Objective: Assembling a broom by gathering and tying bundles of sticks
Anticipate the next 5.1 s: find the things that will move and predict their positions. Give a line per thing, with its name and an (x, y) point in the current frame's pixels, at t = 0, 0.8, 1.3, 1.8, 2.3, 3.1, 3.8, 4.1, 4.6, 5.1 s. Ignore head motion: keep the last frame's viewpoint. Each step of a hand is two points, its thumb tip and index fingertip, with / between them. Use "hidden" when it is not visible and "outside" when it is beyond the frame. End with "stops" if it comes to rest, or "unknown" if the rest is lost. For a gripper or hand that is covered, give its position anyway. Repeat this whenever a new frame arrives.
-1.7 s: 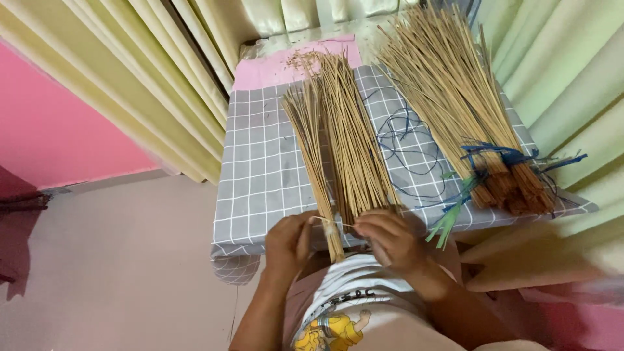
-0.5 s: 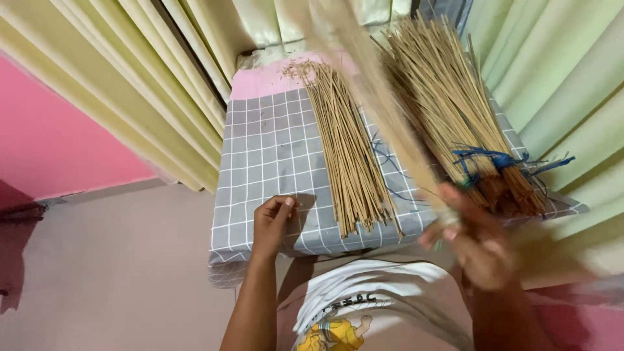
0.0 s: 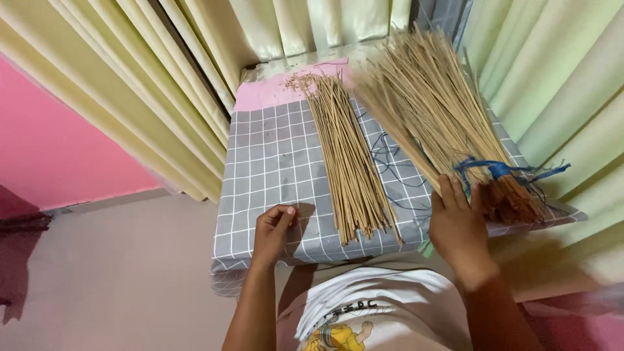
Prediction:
pile of loose thin sticks: (347, 159) (347, 159) (341, 156) (330, 154) stops
left hand: (292, 210)/(299, 215) (294, 210)/(299, 216) (293, 208)/(299, 214) (295, 209)/(300, 215) (296, 208)/(300, 212) (332, 191)/(317, 189) (328, 192)/(317, 191) (326, 193)/(316, 190) (325, 190)/(312, 190) (323, 188)/(306, 188)
right hand: (440, 211)/(435, 191) (431, 189)/(425, 174) (361, 199)/(382, 183) (336, 201)/(352, 177) (342, 184)/(344, 167) (340, 194)/(339, 186) (335, 202)/(335, 183) stops

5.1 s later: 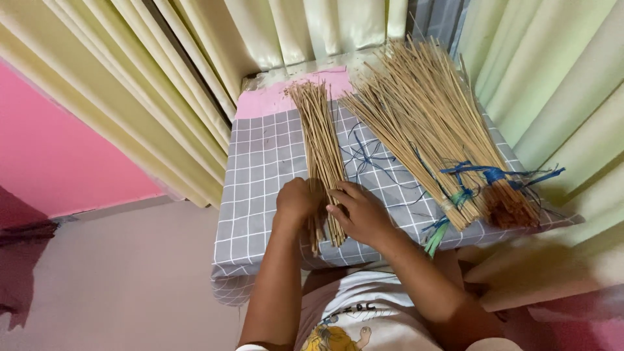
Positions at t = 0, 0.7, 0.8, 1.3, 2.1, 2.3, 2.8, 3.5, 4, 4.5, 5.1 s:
handful of thin sticks: (312, 164) (304, 160) (304, 160) (297, 159) (288, 150) (299, 146) (298, 145) (298, 153) (284, 144) (179, 115) (214, 115)
left hand: (321, 196)/(304, 196) (307, 192)/(294, 195) (307, 193)/(292, 194) (303, 194)/(291, 192) (301, 174)/(292, 189) (323, 178)/(307, 193) (304, 182)/(302, 188) (295, 189)/(289, 192) (288, 183)/(285, 181) (234, 156)/(240, 158) (267, 173)/(280, 198)

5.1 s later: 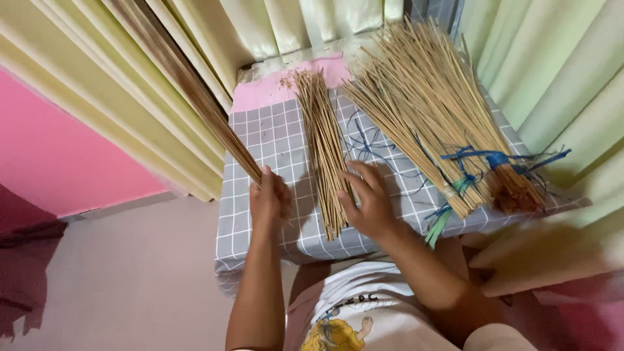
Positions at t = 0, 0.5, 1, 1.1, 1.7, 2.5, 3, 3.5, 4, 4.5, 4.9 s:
handful of thin sticks: (207, 109) (272, 126) (281, 123) (305, 120) (306, 130) (316, 113) (320, 109) (324, 114) (295, 127) (337, 119) (372, 115)
left hand: (264, 167)/(279, 191) (318, 192)/(327, 182) (300, 175)/(305, 167) (312, 176)/(318, 172) (314, 175)/(320, 179) (322, 182)/(330, 180) (324, 183)/(329, 183) (321, 182)/(327, 192) (308, 177)/(314, 185) (325, 184)/(331, 194) (318, 182)/(322, 194)
right hand: (336, 193)/(337, 176) (328, 212)/(328, 225) (330, 168)/(322, 162) (325, 167)/(318, 175) (353, 157)/(345, 163) (362, 151)/(357, 154) (344, 160)/(343, 162) (346, 159)/(345, 159) (362, 153)/(358, 153) (336, 164)/(338, 172) (361, 150)/(354, 156)

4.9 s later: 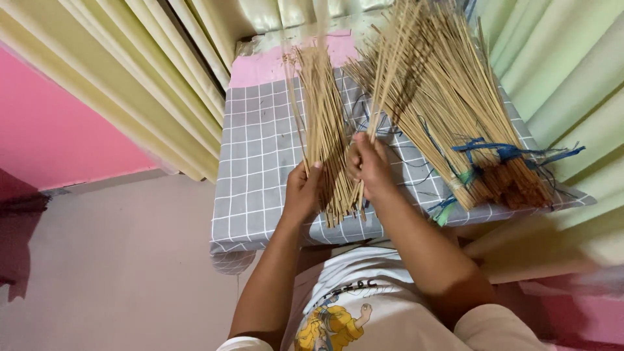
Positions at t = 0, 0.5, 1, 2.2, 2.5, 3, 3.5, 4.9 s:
handful of thin sticks: (378, 98) (358, 97) (364, 97) (371, 96) (375, 98) (372, 100) (382, 99) (388, 103)
left hand: (320, 164)/(323, 177) (330, 168)/(331, 183) (338, 174)/(334, 185) (335, 170)/(332, 180) (337, 173)/(332, 182) (334, 169)/(334, 180) (329, 167)/(329, 177) (327, 167)/(331, 173)
right hand: (365, 134)/(356, 140) (341, 148)/(344, 153) (347, 142)/(349, 156) (351, 141)/(350, 150) (352, 139)/(351, 143) (347, 143)/(350, 150) (359, 137)/(354, 144) (369, 134)/(357, 143)

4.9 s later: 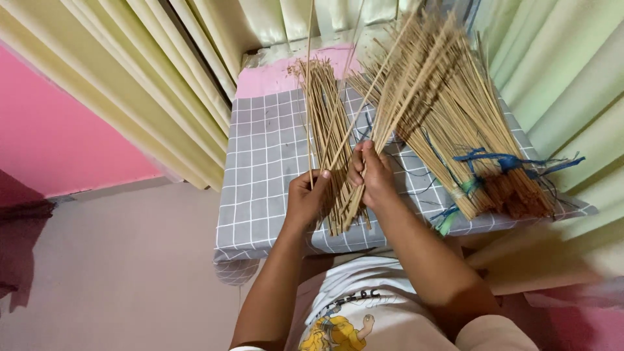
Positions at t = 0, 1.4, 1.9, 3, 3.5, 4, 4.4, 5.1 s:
handful of thin sticks: (390, 112) (386, 112) (376, 112) (464, 73) (437, 105) (457, 106) stops
small bunch of a few thin sticks: hidden hidden hidden hidden hidden hidden (310, 146) (299, 119)
left hand: (330, 174)/(333, 180) (331, 171)/(332, 195) (326, 170)/(326, 194) (316, 169)/(319, 187) (322, 166)/(317, 167) (323, 157)/(312, 155) (318, 148)/(311, 158) (311, 127)/(309, 145)
right hand: (371, 142)/(359, 151) (358, 145)/(348, 146) (347, 153)/(342, 156) (438, 75)/(432, 107) (406, 150)/(402, 181) (420, 147)/(410, 176) stops

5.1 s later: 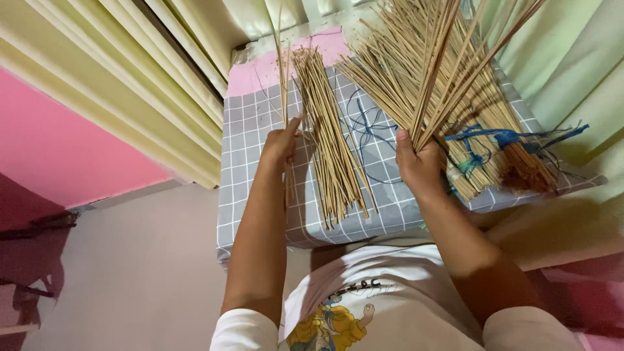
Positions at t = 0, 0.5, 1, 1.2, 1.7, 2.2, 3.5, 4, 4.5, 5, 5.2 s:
handful of thin sticks: (443, 83) (440, 85) (440, 84) (435, 85) (333, 95) (345, 91) (349, 94) (358, 93) (365, 93) (361, 91) (351, 94)
small bunch of a few thin sticks: (286, 112) (255, 100) (201, 100) (209, 104) (290, 99) (309, 94) (319, 94) (319, 93) (322, 94) (318, 95) (335, 96)
left hand: (297, 119)/(298, 138) (267, 105)/(271, 117) (254, 142)/(265, 157) (256, 150)/(260, 155) (304, 153)/(309, 159) (317, 150)/(320, 149) (327, 159)/(323, 158) (322, 158)/(321, 157) (319, 153)/(320, 156) (318, 154)/(319, 155) (330, 160)/(324, 157)
right hand: (405, 130)/(399, 160) (404, 130)/(398, 162) (406, 130)/(399, 159) (407, 128)/(403, 155) (309, 144)/(315, 155) (324, 141)/(326, 144) (324, 139)/(327, 142) (339, 132)/(335, 137) (339, 130)/(332, 131) (340, 126)/(330, 132) (329, 134)/(327, 142)

